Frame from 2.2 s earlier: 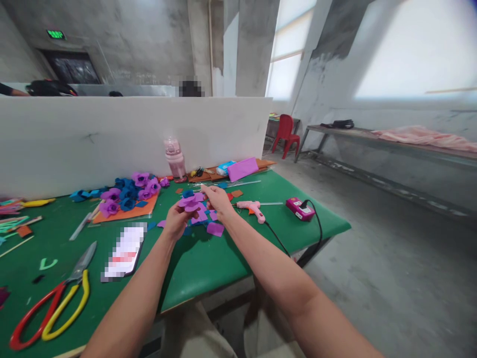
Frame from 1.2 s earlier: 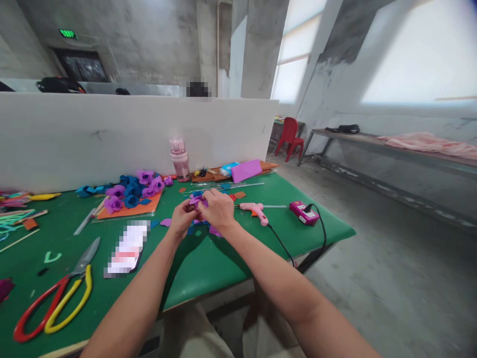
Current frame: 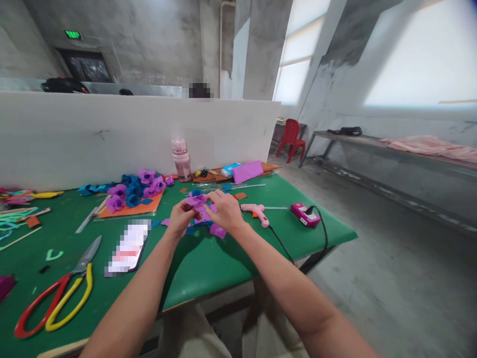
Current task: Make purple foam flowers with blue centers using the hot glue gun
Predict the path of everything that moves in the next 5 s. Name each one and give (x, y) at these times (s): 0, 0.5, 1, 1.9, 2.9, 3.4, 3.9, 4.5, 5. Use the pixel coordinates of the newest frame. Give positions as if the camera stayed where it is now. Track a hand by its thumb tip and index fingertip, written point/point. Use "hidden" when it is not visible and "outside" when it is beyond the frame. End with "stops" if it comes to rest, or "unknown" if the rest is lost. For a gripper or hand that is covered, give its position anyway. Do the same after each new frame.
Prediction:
purple foam flower with blue center: (197, 200) (196, 201) (178, 198) (186, 198) (188, 200) (185, 200) (183, 204) (177, 193) (193, 183)
left hand: (200, 210)/(200, 204) (199, 210)/(199, 203) (182, 202)/(179, 192) (191, 203)/(188, 198) (191, 205)/(189, 199) unknown
right hand: (205, 205)/(205, 202) (202, 212)/(199, 210) (198, 193)/(192, 196) (197, 196)/(195, 202) (200, 195)/(199, 201) (205, 191)/(198, 195) (204, 192)/(193, 198) (191, 208)/(186, 206) (194, 202)/(194, 205)

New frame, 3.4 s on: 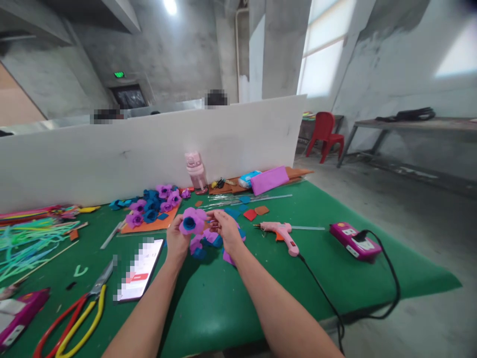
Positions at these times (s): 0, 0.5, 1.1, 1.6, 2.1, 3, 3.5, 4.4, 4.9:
purple foam flower with blue center: (192, 222) (190, 226) (184, 214) (201, 200) (189, 210) (157, 211) (188, 211) (161, 209) (194, 211)
right hand: (214, 211)/(208, 215) (212, 213)/(201, 219) (199, 230)/(195, 226) (203, 223)/(204, 225) (197, 231)/(200, 235) (217, 223)/(215, 221) (196, 233)/(199, 235) (203, 230)/(204, 234) (216, 216)/(215, 217)

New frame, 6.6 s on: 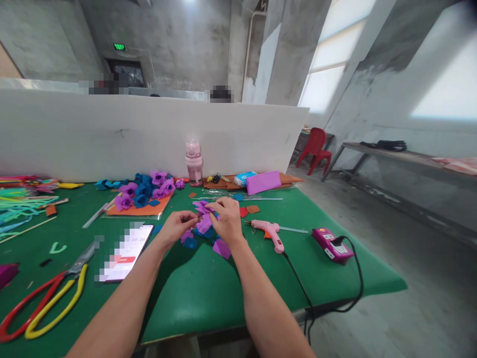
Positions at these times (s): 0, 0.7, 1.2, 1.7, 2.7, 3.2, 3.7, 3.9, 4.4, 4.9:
purple foam flower with blue center: (202, 207) (203, 208) (202, 208) (183, 210) (189, 214) (191, 214) stops
left hand: (202, 220)/(199, 224) (202, 221)/(201, 223) (201, 220)/(201, 223) (187, 215)/(189, 214) (189, 218)/(188, 220) (190, 218)/(191, 217) (191, 218)/(190, 221) stops

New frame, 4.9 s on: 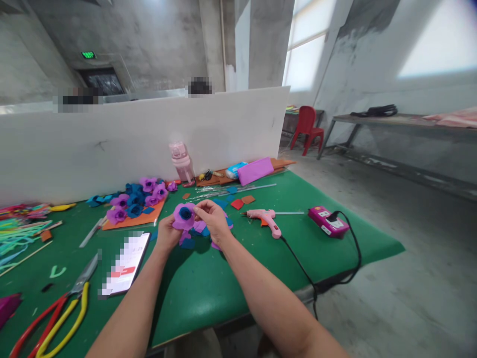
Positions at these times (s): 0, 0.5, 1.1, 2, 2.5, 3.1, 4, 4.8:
left hand: (185, 221)/(187, 224) (184, 219)/(185, 220) (177, 219)/(180, 212) (179, 217)/(182, 214) (181, 219)/(185, 215) (183, 220)/(187, 215) (179, 219)/(184, 217) (180, 216)/(181, 210)
right hand: (193, 208)/(197, 209) (193, 209)/(196, 209) (201, 204)/(202, 208) (188, 213)/(191, 218) (188, 215)/(193, 221) (201, 205)/(200, 211) (202, 202)/(196, 210) (193, 220)/(194, 218)

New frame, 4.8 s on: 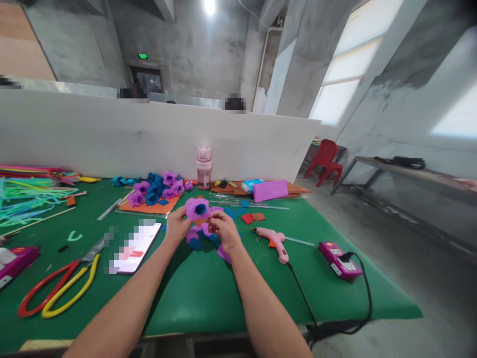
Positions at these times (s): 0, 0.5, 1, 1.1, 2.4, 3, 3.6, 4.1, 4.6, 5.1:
purple foam flower with blue center: (198, 210) (194, 206) (189, 197) (190, 198) (197, 204) (197, 201) (205, 207) (201, 210) (205, 218) (199, 213)
purple foam petal: hidden hidden (232, 234) (230, 235) (214, 209) (212, 213) (213, 211) (226, 205) (225, 206) (219, 209)
left hand: (197, 214)/(199, 208) (192, 211)/(193, 206) (190, 207)/(189, 208) (190, 207)/(189, 208) (205, 214)/(204, 214) (206, 216)/(204, 217) (210, 220)/(210, 219) (206, 217)/(205, 217) stops
right hand: (209, 221)/(210, 219) (212, 221)/(210, 217) (238, 221)/(237, 225) (230, 239)/(232, 242) (211, 216)/(215, 217) (213, 216)/(215, 217) (207, 216)/(209, 218) (227, 206)/(228, 208) (227, 206)/(227, 210) (222, 209)/(224, 215)

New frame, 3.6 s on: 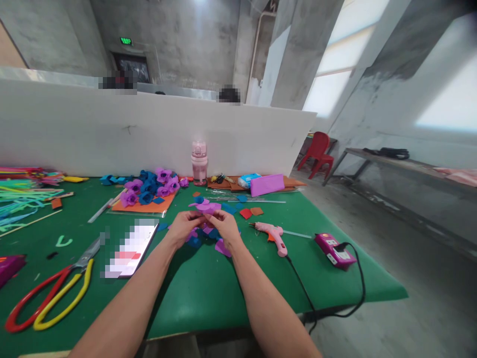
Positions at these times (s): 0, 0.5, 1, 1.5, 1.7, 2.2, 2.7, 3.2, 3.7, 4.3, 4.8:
purple foam flower with blue center: (203, 205) (199, 208) (203, 216) (197, 211) (192, 203) (197, 209) (198, 213) (200, 213) (197, 213) (201, 218) (203, 217)
purple foam petal: (211, 209) (225, 202) (223, 203) (217, 207) (220, 212) (213, 218) (208, 226) (210, 227) (226, 221) (218, 210) (216, 208)
left hand: (209, 218)/(209, 217) (205, 216)/(204, 215) (201, 219)/(202, 219) (202, 218)/(204, 216) (202, 212)/(203, 212) (195, 217)/(198, 219) (195, 217)/(200, 215) (198, 217)/(201, 213) (199, 217)/(200, 216) (206, 223)/(203, 228) (203, 220)/(203, 224)
right hand: (206, 215)/(207, 216) (226, 203)/(226, 205) (226, 204)/(226, 207) (221, 207)/(222, 212) (225, 207)/(229, 213) (216, 215)/(211, 214) (206, 219)/(208, 224) (210, 218)/(212, 222) (226, 213)/(224, 206) (219, 211)/(223, 197) (214, 213)/(214, 211)

